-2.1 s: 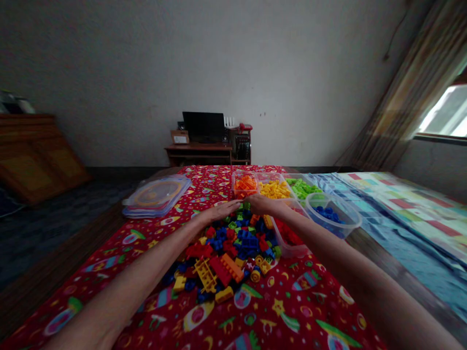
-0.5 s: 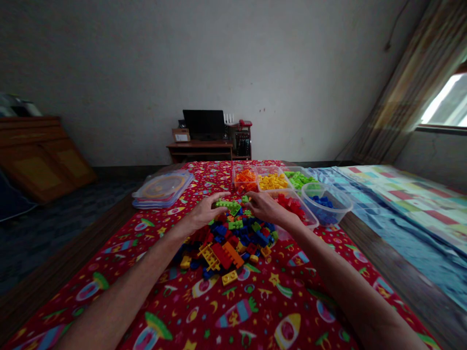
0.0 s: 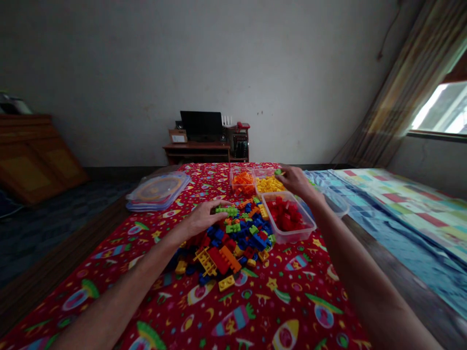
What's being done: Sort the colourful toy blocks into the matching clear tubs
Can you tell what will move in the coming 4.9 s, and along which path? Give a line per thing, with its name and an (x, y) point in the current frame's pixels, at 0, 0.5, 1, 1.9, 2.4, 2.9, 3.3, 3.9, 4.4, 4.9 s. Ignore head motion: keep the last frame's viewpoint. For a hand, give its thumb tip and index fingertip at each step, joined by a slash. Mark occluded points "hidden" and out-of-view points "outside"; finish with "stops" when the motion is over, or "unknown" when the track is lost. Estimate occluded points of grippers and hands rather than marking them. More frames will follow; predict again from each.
long green block: (225, 210) (222, 206) (230, 209) (283, 173) (282, 171) hidden hidden hidden hidden hidden
bunch of green blocks: hidden hidden hidden hidden hidden (232, 211) (237, 214) (231, 224) (222, 212) (233, 212)
left hand: (230, 215)/(231, 206) (229, 206)/(226, 194) (230, 207)/(231, 208) (234, 222)/(235, 218) (233, 230)/(238, 219) (230, 206)/(226, 195) (222, 210)/(224, 203) (211, 218)/(217, 213) (219, 210)/(220, 208) (235, 215)/(233, 203)
right hand: (277, 176)/(278, 179) (232, 213)/(229, 209) (236, 216)/(239, 217) (285, 175)/(289, 182) (285, 172)/(284, 180) (233, 216)/(226, 204) (238, 218)/(239, 216) (235, 231)/(232, 230) (229, 220)/(230, 215) (239, 214)/(238, 213)

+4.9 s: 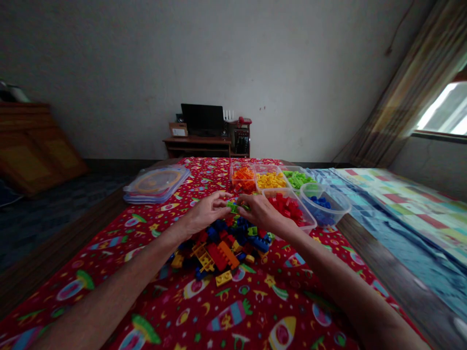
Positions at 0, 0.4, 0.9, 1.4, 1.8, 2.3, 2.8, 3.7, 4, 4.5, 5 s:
bunch of green blocks: (233, 207) (290, 171) hidden hidden hidden hidden hidden hidden hidden hidden hidden
bunch of blue blocks: hidden hidden hidden hidden hidden hidden (237, 217) (233, 223) (235, 216) (241, 210) (294, 174)
left hand: (234, 210)/(232, 197) (225, 202)/(226, 202) (218, 202)/(221, 202) (222, 212)/(226, 210) (222, 213)/(225, 216) (231, 213)/(233, 215) (224, 220)/(229, 221) (223, 225)/(232, 220) (229, 222)/(234, 215) (237, 219)/(237, 212) (230, 231)/(234, 224)
right hand: (239, 209)/(237, 208) (295, 171)/(293, 172) (286, 169)/(282, 170) (253, 220)/(245, 220) (257, 211)/(249, 217) (259, 208)/(258, 215) (246, 218)/(242, 218) (240, 234)/(235, 224) (245, 219)/(239, 215) (230, 218)/(236, 210) (289, 180)/(288, 174)

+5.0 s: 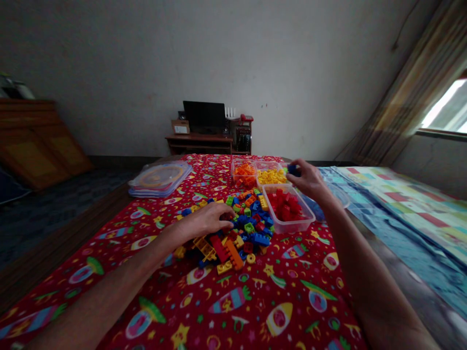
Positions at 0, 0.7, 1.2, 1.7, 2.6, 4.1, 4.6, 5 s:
bunch of blue blocks: hidden hidden (239, 214) (236, 208) (259, 188) (239, 214) (311, 167) (312, 178)
left hand: (231, 223)/(234, 217) (226, 223)/(235, 219) (229, 214)/(234, 211) (235, 209)/(236, 202) (236, 209)/(233, 205) (239, 210)/(239, 199) (264, 243)/(270, 230) (262, 255)/(265, 252)
right hand: (289, 176)/(288, 169) (252, 208)/(249, 207) (241, 216)/(234, 213) (238, 216)/(232, 205) (256, 193)/(253, 188) (235, 222)/(230, 204) (306, 170)/(306, 165) (298, 173)/(296, 169)

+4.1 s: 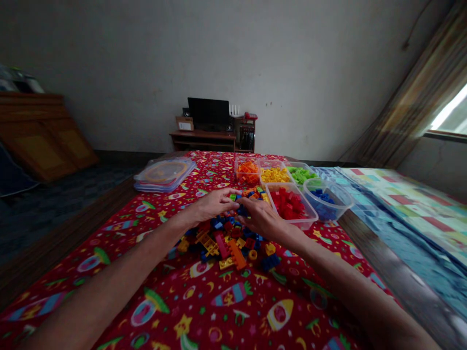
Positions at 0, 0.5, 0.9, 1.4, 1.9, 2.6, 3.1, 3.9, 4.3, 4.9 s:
pile of mixed toy blocks: (228, 232) (225, 223) (227, 222) (229, 228) stops
bunch of blue blocks: (243, 210) (316, 166) (316, 177) (317, 191) hidden hidden hidden hidden hidden hidden
bunch of blue blocks: hidden hidden hidden hidden (240, 219) (255, 205) (245, 205) (322, 171) (321, 192) (321, 192)
left hand: (242, 206)/(242, 196) (267, 239)/(273, 228) (264, 251)/(267, 249) (236, 209)/(240, 206) (230, 205)/(232, 208) (231, 203)/(232, 209) (243, 213)/(242, 212) (231, 200)/(233, 205) (231, 204)/(234, 206) (219, 207)/(225, 202)
right hand: (238, 218)/(233, 201) (310, 169)/(311, 164) (302, 171)/(300, 167) (267, 195)/(265, 201) (241, 225)/(232, 220) (259, 214)/(257, 209) (251, 214)/(246, 209) (323, 174)/(322, 168) (278, 193)/(275, 198) (264, 214)/(258, 215)

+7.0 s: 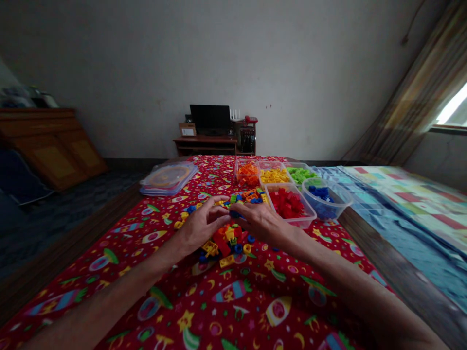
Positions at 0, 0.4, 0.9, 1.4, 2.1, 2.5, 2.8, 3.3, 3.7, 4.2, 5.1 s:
bunch of blue blocks: (234, 212) (319, 169) (319, 189) hidden hidden hidden hidden hidden hidden hidden hidden
bunch of red blocks: hidden hidden hidden hidden (207, 229) (207, 229) (207, 229) (202, 229) (200, 219) (222, 212) (232, 214)
left hand: (232, 216)/(229, 201) (231, 225)/(237, 212) (228, 235)/(235, 229) (215, 212)/(219, 207) (212, 205)/(218, 199) (200, 198)/(207, 195) (205, 208)/(210, 204) (212, 222)/(217, 206) (208, 228)/(213, 208) (223, 216)/(223, 205) (231, 224)/(228, 213)
right hand: (239, 218)/(232, 214) (316, 172)/(316, 167) (279, 187)/(275, 188) (244, 228)/(239, 228) (228, 248)/(223, 244) (228, 238)/(227, 238) (220, 267)/(209, 266) (241, 224)/(238, 229) (251, 221)/(238, 206) (238, 218)/(231, 200) (229, 230)/(227, 203)

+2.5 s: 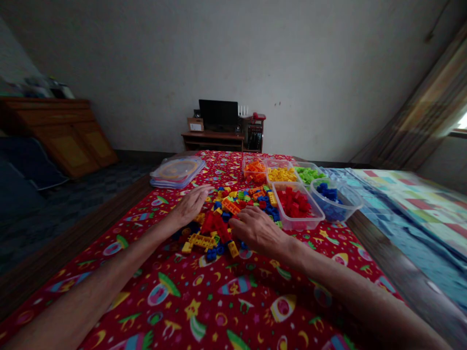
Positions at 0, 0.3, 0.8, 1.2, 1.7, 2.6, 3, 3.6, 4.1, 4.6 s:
bunch of red blocks: (216, 224) (216, 224) (210, 222) (208, 212) (232, 206) (241, 210) (291, 177) (297, 196) (297, 196) hidden
left hand: (209, 192)/(214, 189) (212, 202)/(216, 199) (219, 216)/(223, 201) (215, 222)/(220, 203) (231, 211)/(231, 200) (238, 219)/(236, 208) (218, 203)/(220, 202) (212, 219)/(212, 215) (222, 223)/(221, 221) (219, 230)/(222, 225)
right hand: (235, 233)/(233, 233) (226, 261)/(215, 258) (248, 220)/(244, 225) (258, 218)/(246, 202) (245, 214)/(239, 195) (236, 225)/(234, 199) (285, 187)/(283, 168) (265, 203)/(263, 210) (246, 222)/(244, 223) (247, 212)/(252, 221)

